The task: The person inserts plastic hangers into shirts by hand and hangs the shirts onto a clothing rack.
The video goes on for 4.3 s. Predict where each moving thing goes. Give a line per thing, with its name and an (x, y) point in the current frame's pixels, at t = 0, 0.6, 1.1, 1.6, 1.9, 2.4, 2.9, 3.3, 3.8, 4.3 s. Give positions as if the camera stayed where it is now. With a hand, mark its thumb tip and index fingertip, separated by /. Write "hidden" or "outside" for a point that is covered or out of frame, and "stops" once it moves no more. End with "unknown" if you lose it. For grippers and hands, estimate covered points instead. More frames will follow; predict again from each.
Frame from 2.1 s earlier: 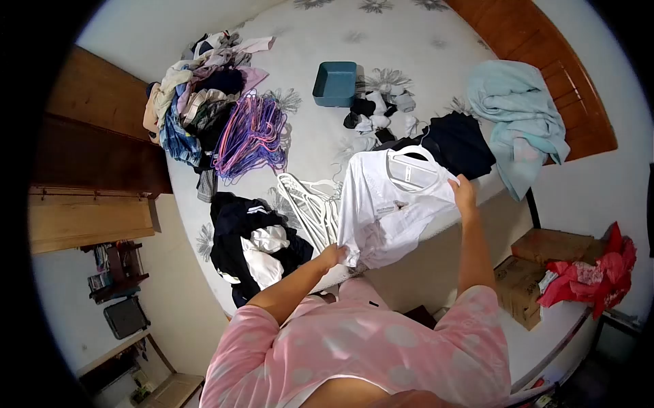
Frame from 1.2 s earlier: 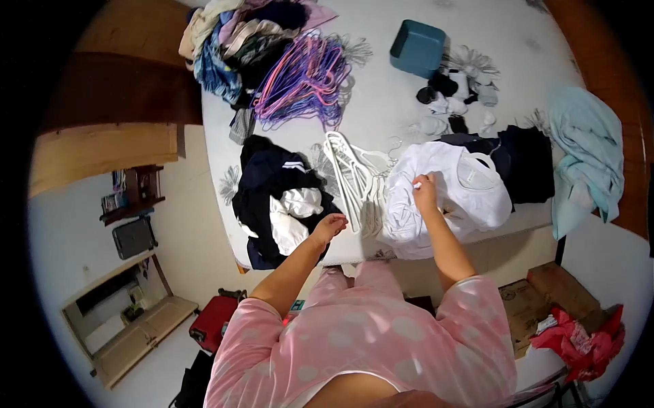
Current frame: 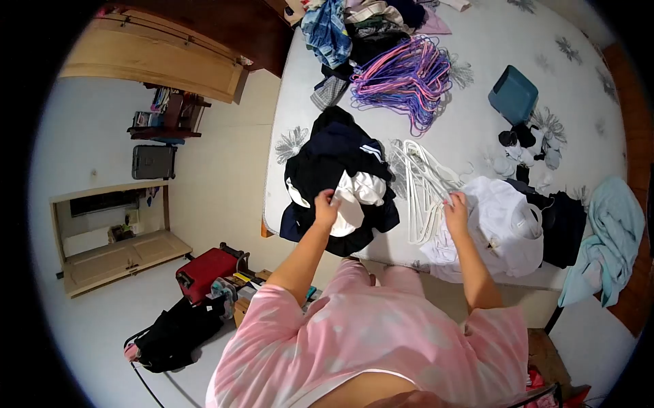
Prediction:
black shirt with red heart: (315, 178) (299, 185) (236, 188) (266, 222) (296, 200) (178, 203) (247, 233) (254, 251) (242, 266) (257, 293)
white plastic hanger: (429, 182) (402, 230) (331, 223) (273, 195) (253, 220) (191, 358) (310, 304) (291, 294) (263, 247) (248, 291)
left hand: (340, 201)/(332, 192) (286, 173)/(291, 178) (203, 162)/(219, 155) (247, 202)/(251, 185) (304, 201)/(296, 173) (118, 172)/(112, 153) (196, 198)/(200, 192) (237, 205)/(250, 200) (214, 247)/(227, 239) (256, 267)/(257, 243)
right hand: (448, 201)/(448, 197) (419, 238)/(419, 234) (342, 232)/(346, 224) (292, 211)/(298, 192) (280, 218)/(287, 201) (251, 321)/(276, 307) (343, 264)/(365, 244) (315, 274)/(324, 260) (282, 252)/(286, 241) (275, 279)/(282, 271)

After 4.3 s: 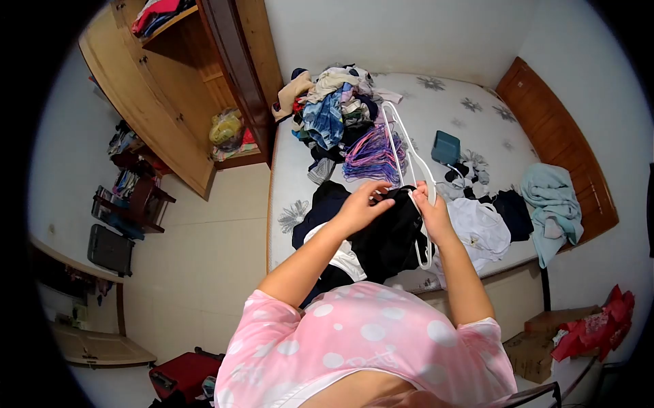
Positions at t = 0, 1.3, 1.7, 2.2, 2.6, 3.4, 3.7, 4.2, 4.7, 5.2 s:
black shirt with red heart: (388, 235) (372, 231) (370, 228) (386, 186) (385, 226) (382, 232) (380, 211) (379, 206) (376, 210) (398, 214)
white plastic hanger: (417, 184) (421, 237) (415, 232) (417, 234) (423, 228) (409, 200) (398, 168) (398, 160) (386, 166) (386, 170)
left hand: (391, 203)/(389, 186) (374, 172)/(372, 166) (380, 175)/(379, 166) (414, 232)/(424, 225) (381, 186)/(377, 174) (412, 205)/(397, 192) (378, 153)/(359, 151) (370, 144)/(352, 146) (351, 153)/(338, 152) (353, 159)/(333, 158)
right hand: (416, 193)/(413, 194) (449, 247)/(435, 245) (433, 237)/(422, 236) (422, 213)/(414, 222) (429, 220)/(419, 226) (420, 203)/(424, 205) (439, 219)/(438, 220) (414, 220)/(411, 214) (422, 212)/(418, 203) (480, 205)/(469, 180)

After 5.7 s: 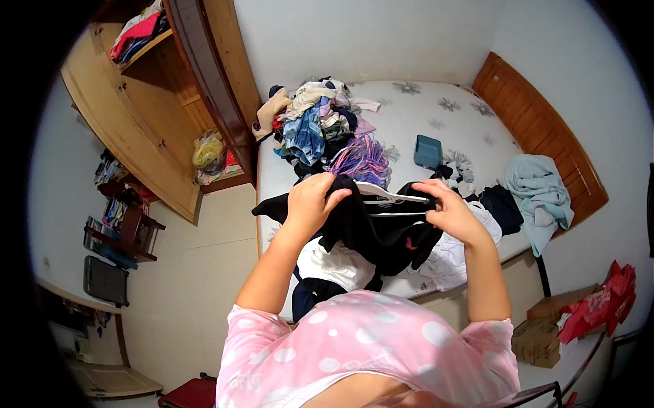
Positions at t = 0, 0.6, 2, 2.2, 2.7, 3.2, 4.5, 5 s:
black shirt with red heart: (376, 237) (379, 238) (387, 231) (390, 230) (407, 222) (476, 204) (466, 243) (461, 243)
white plastic hanger: (368, 196) (369, 193) (409, 178) (408, 178) (433, 168) (541, 162) (485, 214) (475, 216)
left hand: (348, 192)/(328, 187) (341, 186)/(323, 184) (329, 178)/(323, 151) (340, 173)/(332, 163) (364, 161)/(354, 153) (426, 203)/(417, 166) (448, 244)/(441, 255) (446, 237)/(443, 243)
right hand: (431, 216)/(415, 189) (428, 205)/(433, 199) (455, 196)/(459, 197) (460, 198)/(462, 197) (481, 197)/(489, 196) (568, 207)/(570, 218) (504, 223)/(508, 229) (493, 223)/(498, 225)

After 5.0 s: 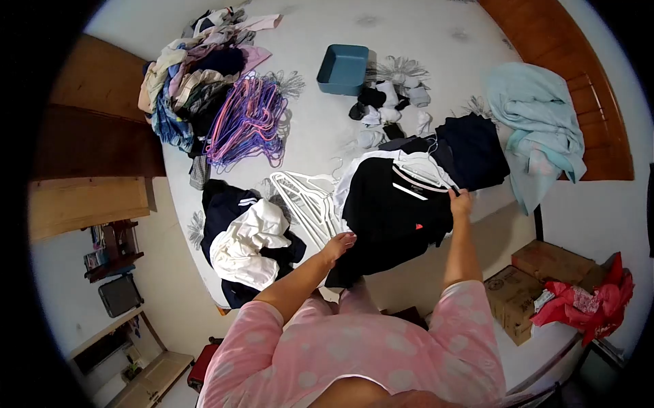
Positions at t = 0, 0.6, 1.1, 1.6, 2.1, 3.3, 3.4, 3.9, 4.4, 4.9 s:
cream white T-shirt: (248, 245) (248, 245) (248, 245) (248, 245) (248, 245) (245, 251) (240, 254) (188, 294) (222, 302) (199, 288)
white plastic hanger: (309, 204) (309, 204) (307, 207) (297, 209) (252, 274) (243, 288) (246, 293) (176, 291) (178, 290) (192, 272)
left hand: (351, 234)/(354, 234) (287, 248)/(292, 248) (270, 264)/(275, 263) (262, 271)/(266, 268) (195, 269)/(206, 262) (224, 274)/(225, 268) (213, 272)/(214, 267) (155, 323)/(156, 317) (174, 318)/(166, 302) (111, 328)/(114, 321)
right hand: (449, 190)/(459, 191) (334, 230)/(335, 230) (322, 239)/(331, 230) (311, 223)/(317, 217) (287, 284)/(291, 281) (253, 299)/(259, 297) (247, 299)/(251, 295) (167, 323)/(161, 307) (176, 332)/(175, 318) (202, 321)/(203, 318)

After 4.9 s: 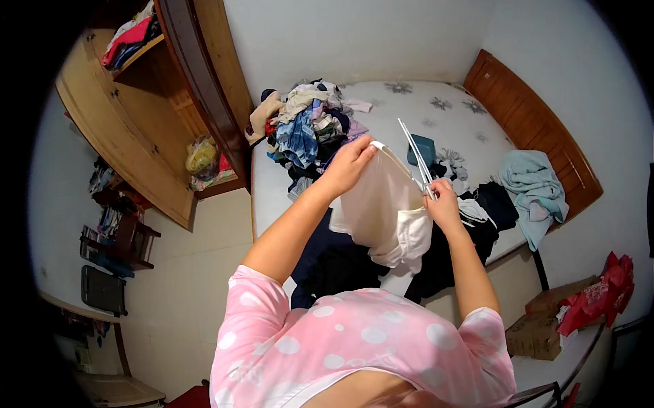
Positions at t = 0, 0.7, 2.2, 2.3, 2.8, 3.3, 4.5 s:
cream white T-shirt: (383, 209) (390, 211) (457, 233) (459, 233) (432, 239) (444, 233) (458, 236)
white plastic hanger: (421, 171) (442, 170) (499, 189) (500, 191) (497, 238) (488, 236) (488, 228)
left hand: (374, 148)/(372, 151) (351, 163)/(354, 165) (444, 199)/(444, 198) (457, 199)/(457, 200) (444, 196)/(442, 198) (457, 190)/(455, 191) (484, 210)/(488, 202)
right hand: (424, 197)/(430, 191) (452, 170)/(443, 174) (508, 201)/(501, 202) (507, 203)/(501, 203) (517, 250)/(508, 242) (502, 247)/(495, 240) (492, 235)/(490, 226)

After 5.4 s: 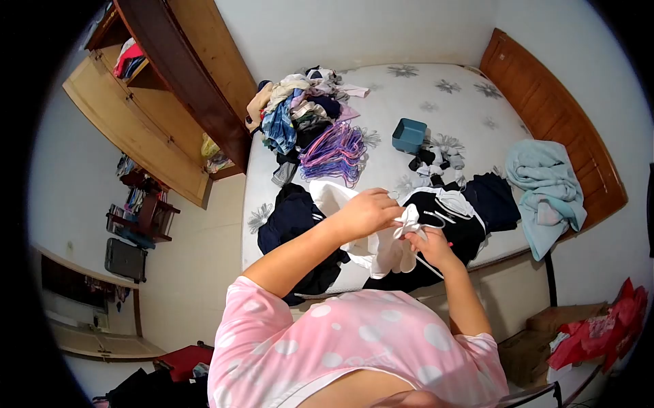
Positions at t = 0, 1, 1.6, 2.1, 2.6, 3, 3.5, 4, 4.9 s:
cream white T-shirt: (376, 240) (354, 209) (360, 222) (383, 233) (376, 233) (378, 232) (384, 223) (382, 236) (427, 265)
white plastic hanger: (404, 230) (386, 167) (377, 181) (388, 200) (381, 205) (383, 198) (415, 175) (399, 194) (486, 245)
left hand: (396, 225)/(399, 214) (335, 176)/(332, 170) (319, 189)/(311, 188) (328, 199)/(320, 195) (337, 205)/(330, 200) (339, 204)/(337, 195) (297, 185)/(297, 178) (326, 195)/(317, 193) (388, 260)/(393, 256)
right hand: (408, 235)/(405, 235) (399, 222)/(397, 211) (433, 216)/(428, 213) (462, 222)/(448, 202) (437, 218)/(430, 192) (440, 207)/(445, 202) (474, 201)/(477, 199) (458, 216)/(459, 207) (517, 280)/(519, 290)

